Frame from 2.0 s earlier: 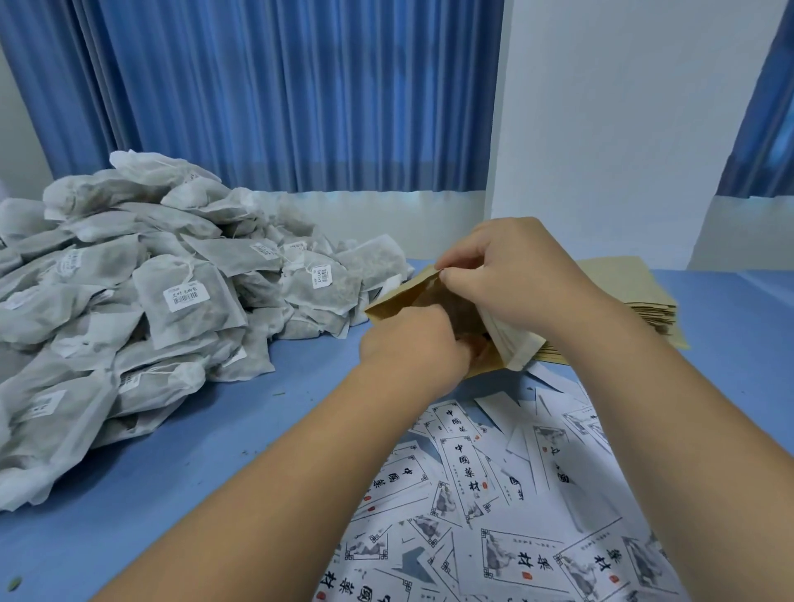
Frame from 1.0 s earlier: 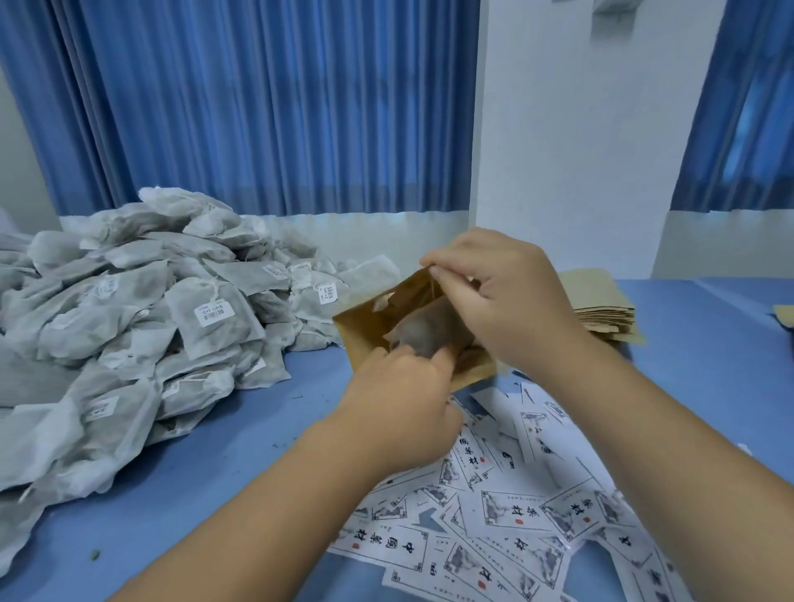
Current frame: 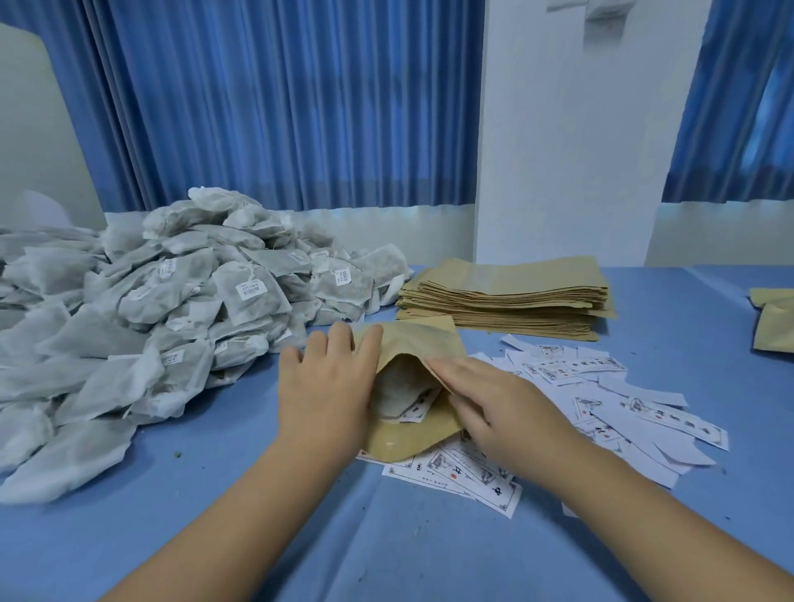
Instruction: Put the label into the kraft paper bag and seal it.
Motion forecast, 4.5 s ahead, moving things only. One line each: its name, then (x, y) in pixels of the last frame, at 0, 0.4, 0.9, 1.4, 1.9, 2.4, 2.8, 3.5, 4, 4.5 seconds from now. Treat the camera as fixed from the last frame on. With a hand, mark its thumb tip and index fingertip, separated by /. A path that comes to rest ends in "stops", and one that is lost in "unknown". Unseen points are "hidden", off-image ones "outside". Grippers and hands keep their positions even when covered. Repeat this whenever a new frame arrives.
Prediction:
kraft paper bag: (407, 379) (408, 379) (408, 378) (410, 367) (413, 363) (411, 354) (415, 355) (417, 362) stops
left hand: (336, 409)/(357, 352) (380, 395)/(381, 364) (371, 396)/(383, 382) (372, 437)/(404, 417) (391, 445)/(405, 407) (386, 421)/(401, 413) (380, 417)/(388, 420) (355, 432)/(367, 423) (349, 436)/(353, 422) (345, 395)/(341, 397)
right hand: (450, 388)/(418, 353) (459, 399)/(417, 371) (453, 409)/(414, 389) (445, 439)/(418, 415) (433, 445)/(445, 450) (446, 419)/(461, 434) (462, 405)/(470, 426) (453, 446)/(448, 440) (456, 431)/(449, 425) (458, 415)/(445, 406)

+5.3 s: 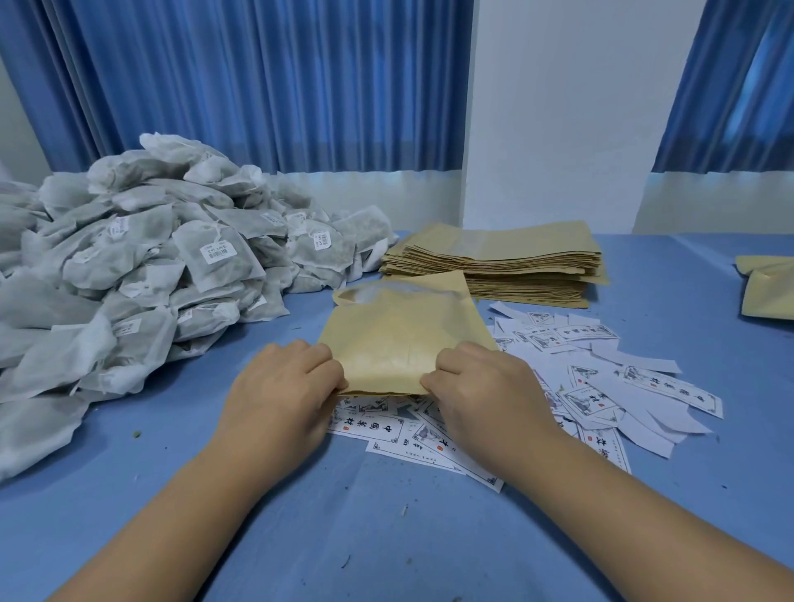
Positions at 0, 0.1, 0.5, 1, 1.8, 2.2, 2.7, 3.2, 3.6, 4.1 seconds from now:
kraft paper bag: (399, 335) (402, 335) (406, 331) (407, 330) (385, 328) (380, 329) (386, 328) (461, 289) (634, 290) outside
left hand: (323, 394)/(330, 393) (334, 384)/(336, 387) (351, 397)/(350, 396) (372, 388)/(363, 390) (387, 384)/(389, 392) (402, 380)/(395, 390) (428, 384)/(426, 385) (364, 333)/(366, 324) (547, 306)/(553, 307) outside
right hand: (461, 405)/(445, 403) (462, 406)/(446, 402) (454, 399)/(445, 402) (462, 412)/(457, 406) (456, 388)/(445, 394) (449, 382)/(442, 387) (427, 372)/(416, 357) (524, 345)/(519, 297) (694, 338)/(692, 310) outside

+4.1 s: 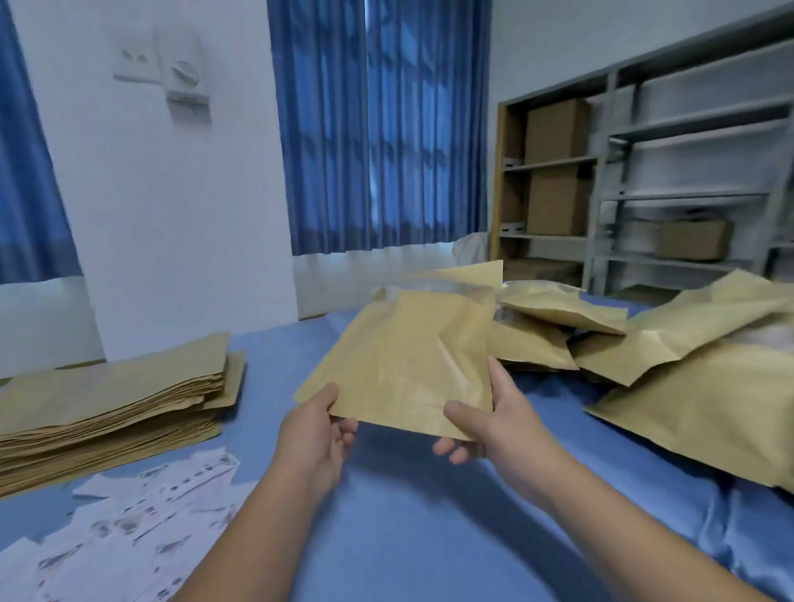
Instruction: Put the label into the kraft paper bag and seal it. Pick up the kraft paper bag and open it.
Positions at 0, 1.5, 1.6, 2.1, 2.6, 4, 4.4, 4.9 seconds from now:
kraft paper bag: (105, 385) (105, 385) (105, 385) (121, 382) (93, 394) (147, 569) (154, 569) (164, 567)
left hand: (341, 390)/(348, 395) outside outside outside outside outside outside outside
right hand: (445, 406)/(451, 346) (26, 456)/(12, 460) (13, 471)/(5, 472) (150, 439)/(159, 401) (20, 453)/(15, 455) outside outside outside

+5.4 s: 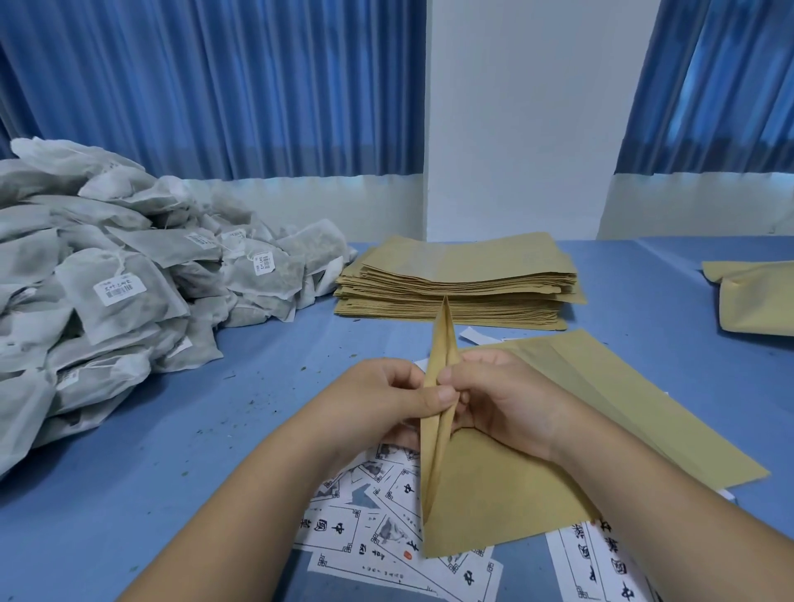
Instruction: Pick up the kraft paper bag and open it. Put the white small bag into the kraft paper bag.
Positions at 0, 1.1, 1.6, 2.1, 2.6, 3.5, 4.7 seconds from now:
kraft paper bag: (577, 434) (571, 447) (492, 414) (452, 401) (451, 384) (452, 398) (500, 388)
white sachet with barcode tag: (119, 294) (119, 294) (119, 294) (119, 294) (128, 285) (141, 297) (363, 315)
left hand: (457, 396)/(440, 405) (433, 391)/(428, 368) (400, 371)/(405, 376) (304, 296)/(306, 299) (179, 262)/(158, 237) (115, 314)/(143, 287) (347, 337)/(371, 321)
right hand: (432, 382)/(438, 393) (437, 380)/(452, 369) (406, 314)/(390, 320) (389, 321)/(376, 327) (383, 322)/(366, 327) (376, 329)/(355, 332) (398, 309)/(402, 327)

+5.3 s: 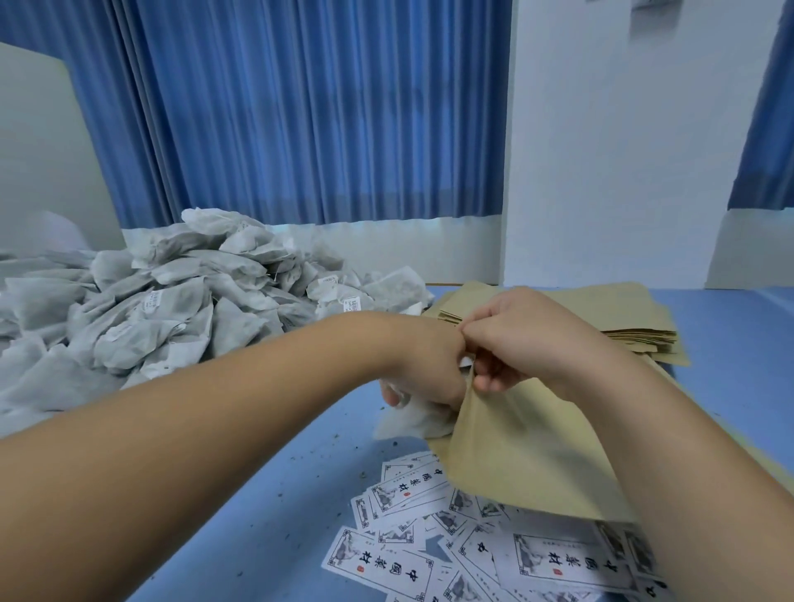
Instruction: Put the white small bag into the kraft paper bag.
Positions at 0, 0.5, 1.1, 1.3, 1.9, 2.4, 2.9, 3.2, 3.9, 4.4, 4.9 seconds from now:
kraft paper bag: (564, 441) (596, 440) (523, 306) (529, 315) (462, 325) (476, 329) (411, 327) (401, 320) (411, 326) (417, 319) (435, 317)
white sachet with barcode tag: (416, 416) (428, 396) (441, 377) (445, 372) hidden hidden hidden hidden hidden hidden hidden
white sachet with barcode tag: (221, 221) (221, 221) (221, 221) (221, 221) (221, 221) (221, 221) (221, 221) (235, 231) (262, 249) (256, 233) (354, 261)
left hand: (468, 394)/(458, 380) (455, 405)/(455, 398) (438, 347)/(439, 340) (481, 344)/(481, 343) (452, 343)/(444, 344) (459, 341)/(462, 341) (320, 284)/(340, 284) (233, 235)/(237, 221) (261, 254)/(259, 236) (243, 223)/(245, 219) (329, 256)/(333, 251)
right hand: (482, 345)/(468, 357) (451, 333)/(430, 328) (441, 300)/(407, 298) (465, 284)/(428, 276) (451, 291)/(435, 295) (467, 280)/(455, 284) (400, 272)/(379, 278) (393, 274)/(379, 285) (392, 280)/(378, 283) (399, 271)/(384, 275) (415, 267)/(402, 270)

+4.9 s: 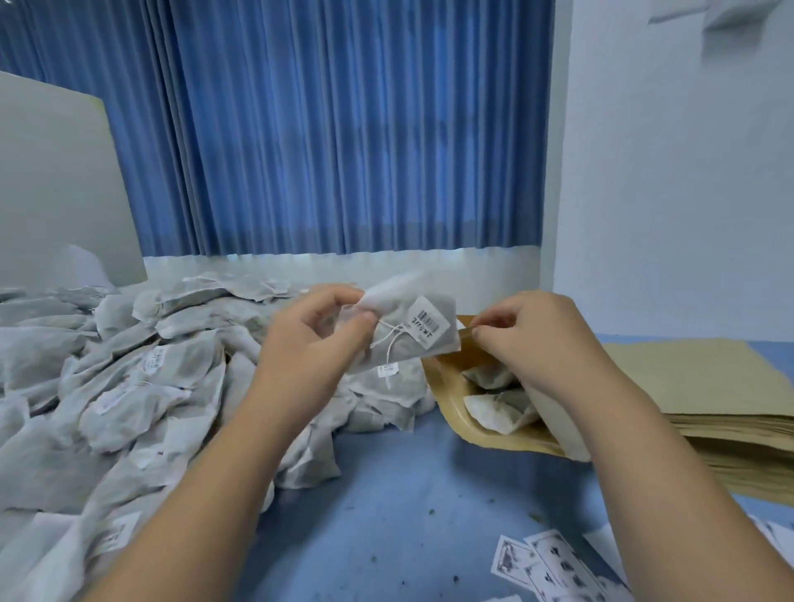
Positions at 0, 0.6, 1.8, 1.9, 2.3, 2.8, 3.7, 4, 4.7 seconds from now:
kraft paper bag: (509, 397) (498, 399) (467, 391) (479, 386) (462, 401) (476, 332) (477, 373) (496, 375) (510, 373)
white sachet with barcode tag: (403, 323) (488, 400) (489, 430) (487, 426) hidden hidden hidden hidden hidden
white sachet: hidden hidden hidden hidden hidden (297, 308) (338, 288) (430, 323) hidden
left hand: (372, 317)/(379, 311) (476, 397)/(476, 388) (508, 447)/(506, 408) (527, 443)/(509, 441) (494, 409)/(475, 437) (511, 371)/(527, 341) (331, 288)/(326, 289) (411, 318)/(407, 326) (500, 361)/(505, 384)
right hand: (479, 329)/(463, 333) (471, 337)/(454, 343) (506, 349)/(512, 377) (510, 337)/(501, 364) (508, 337)/(518, 366) (539, 306)/(545, 333) (525, 334)/(505, 342) (536, 330)/(510, 326) (538, 332)/(549, 356)

